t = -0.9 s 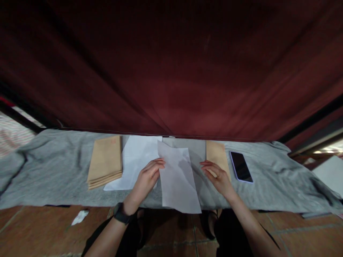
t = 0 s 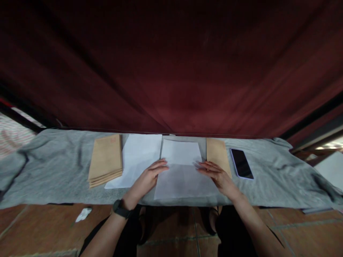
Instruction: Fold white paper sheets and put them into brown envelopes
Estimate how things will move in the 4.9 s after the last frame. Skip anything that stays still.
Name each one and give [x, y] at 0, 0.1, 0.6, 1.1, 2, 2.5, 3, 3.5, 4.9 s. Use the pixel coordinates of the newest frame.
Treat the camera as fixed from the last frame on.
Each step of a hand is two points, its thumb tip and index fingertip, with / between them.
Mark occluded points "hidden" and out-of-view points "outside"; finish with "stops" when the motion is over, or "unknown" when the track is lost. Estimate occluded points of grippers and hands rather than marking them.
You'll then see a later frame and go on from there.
white paper sheet: [182, 168] [184, 170] [187, 179] [187, 166] [198, 147] [181, 165] [181, 170] [181, 170] [182, 159]
left hand: [157, 174]/[170, 171] [161, 177]/[174, 173] [164, 191]/[175, 188] [169, 175]/[168, 180] [173, 166]/[172, 165] [167, 163]/[162, 166] [166, 167]/[163, 167] [160, 191]/[171, 180] [166, 157]/[163, 158]
right hand: [210, 176]/[196, 172] [209, 181]/[196, 175] [208, 191]/[198, 188] [206, 174]/[206, 182] [222, 153]/[218, 156] [206, 162]/[204, 152] [208, 186]/[193, 177] [203, 184]/[198, 182] [199, 161]/[201, 160]

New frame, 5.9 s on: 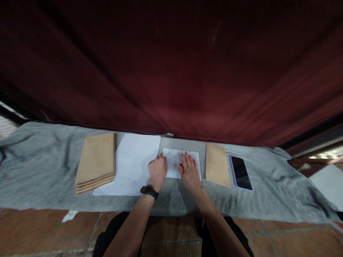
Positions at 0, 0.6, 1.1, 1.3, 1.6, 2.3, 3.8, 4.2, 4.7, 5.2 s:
white paper sheet: [180, 163] [180, 164] [181, 165] [181, 164] [180, 165] [181, 165] [180, 165] [181, 164] [182, 168] [186, 156]
left hand: [164, 159]/[162, 159] [182, 164]/[181, 156] [175, 164]/[171, 154] [174, 164]/[170, 154] [172, 165]/[171, 154] [176, 163]/[173, 153] [174, 164]/[170, 154] [180, 170]/[177, 158] [179, 175]/[180, 163] [170, 166]/[174, 154]
right hand: [181, 166]/[182, 155] [183, 168]/[181, 157] [190, 165]/[194, 156] [190, 164]/[193, 155] [175, 163]/[176, 154] [188, 163]/[193, 154] [183, 166]/[184, 157] [191, 156]/[191, 150] [193, 158]/[191, 156] [200, 160]/[198, 160]

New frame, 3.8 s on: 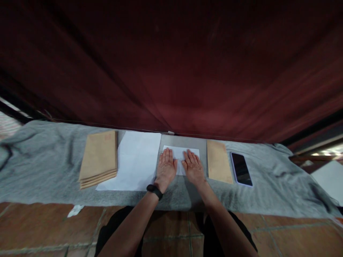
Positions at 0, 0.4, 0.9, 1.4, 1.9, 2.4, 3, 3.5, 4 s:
white paper sheet: [181, 161] [181, 161] [182, 164] [187, 152] [186, 156] [184, 161] [183, 163] [183, 161] [183, 160]
left hand: [175, 161]/[171, 151] [180, 166]/[177, 155] [180, 171]/[180, 160] [170, 162]/[174, 151] [175, 174]/[183, 165] [173, 175]/[177, 176] [170, 167]/[165, 173] [170, 162]/[169, 165] [170, 161]/[170, 165]
right hand: [184, 163]/[185, 153] [191, 153]/[191, 147] [194, 154]/[192, 152] [200, 157]/[199, 157] [199, 167]/[198, 162] [198, 179]/[192, 173] [196, 170]/[196, 175] [195, 165]/[196, 167] [195, 161]/[196, 163]

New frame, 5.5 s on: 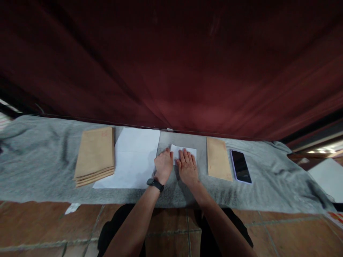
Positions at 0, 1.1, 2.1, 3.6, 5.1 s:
left hand: [171, 153]/[169, 153] [179, 159]/[174, 149] [172, 156]/[171, 146] [171, 154]/[169, 154] [187, 163]/[183, 152]
right hand: [178, 161]/[180, 151] [188, 161]/[191, 152] [185, 162]/[186, 152] [201, 151]/[200, 153] [181, 169]/[179, 157]

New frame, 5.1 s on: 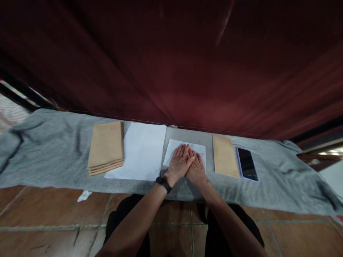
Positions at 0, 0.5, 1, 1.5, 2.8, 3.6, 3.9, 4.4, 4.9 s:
white paper sheet: [185, 155] [187, 155] [186, 155] [187, 155] [187, 155] [186, 155] [187, 155] [186, 155] [191, 140]
left hand: [194, 158]/[189, 147] [185, 154]/[180, 144] [188, 156]/[188, 146] [185, 155]/[184, 145] [180, 166]/[180, 154] [183, 156]/[184, 146] [179, 154]/[176, 144] [174, 152]/[169, 142] [179, 151]/[183, 149]
right hand: [187, 164]/[185, 152] [192, 161]/[194, 151] [193, 158]/[194, 149] [194, 156]/[196, 148] [195, 169]/[198, 157] [189, 156]/[191, 148] [196, 155]/[201, 147] [201, 155]/[204, 147] [203, 149]/[211, 135]

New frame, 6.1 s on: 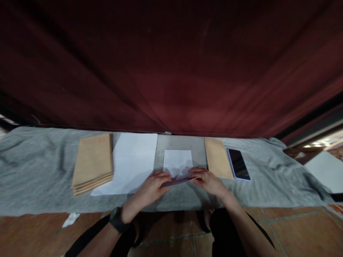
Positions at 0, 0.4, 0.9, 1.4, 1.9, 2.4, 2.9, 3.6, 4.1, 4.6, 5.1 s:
white paper sheet: [178, 167] [177, 164] [178, 162] stops
left hand: [168, 187]/[173, 182] [168, 168]/[163, 174] [165, 165]/[164, 159] [164, 161]/[166, 157] [165, 158]/[166, 157] [165, 157]/[166, 157] [164, 158]/[166, 155] [181, 164]/[176, 154] [170, 165]/[166, 154] [175, 166]/[177, 154] [174, 164]/[173, 154]
right hand: [192, 179]/[188, 179] [192, 168]/[191, 174] [191, 165]/[192, 170] [191, 162]/[193, 166] [191, 158]/[193, 162] [192, 157]/[194, 158] [175, 166]/[173, 158] [181, 167]/[180, 156] [191, 166]/[192, 156] [176, 164]/[174, 154] [177, 164]/[177, 154]

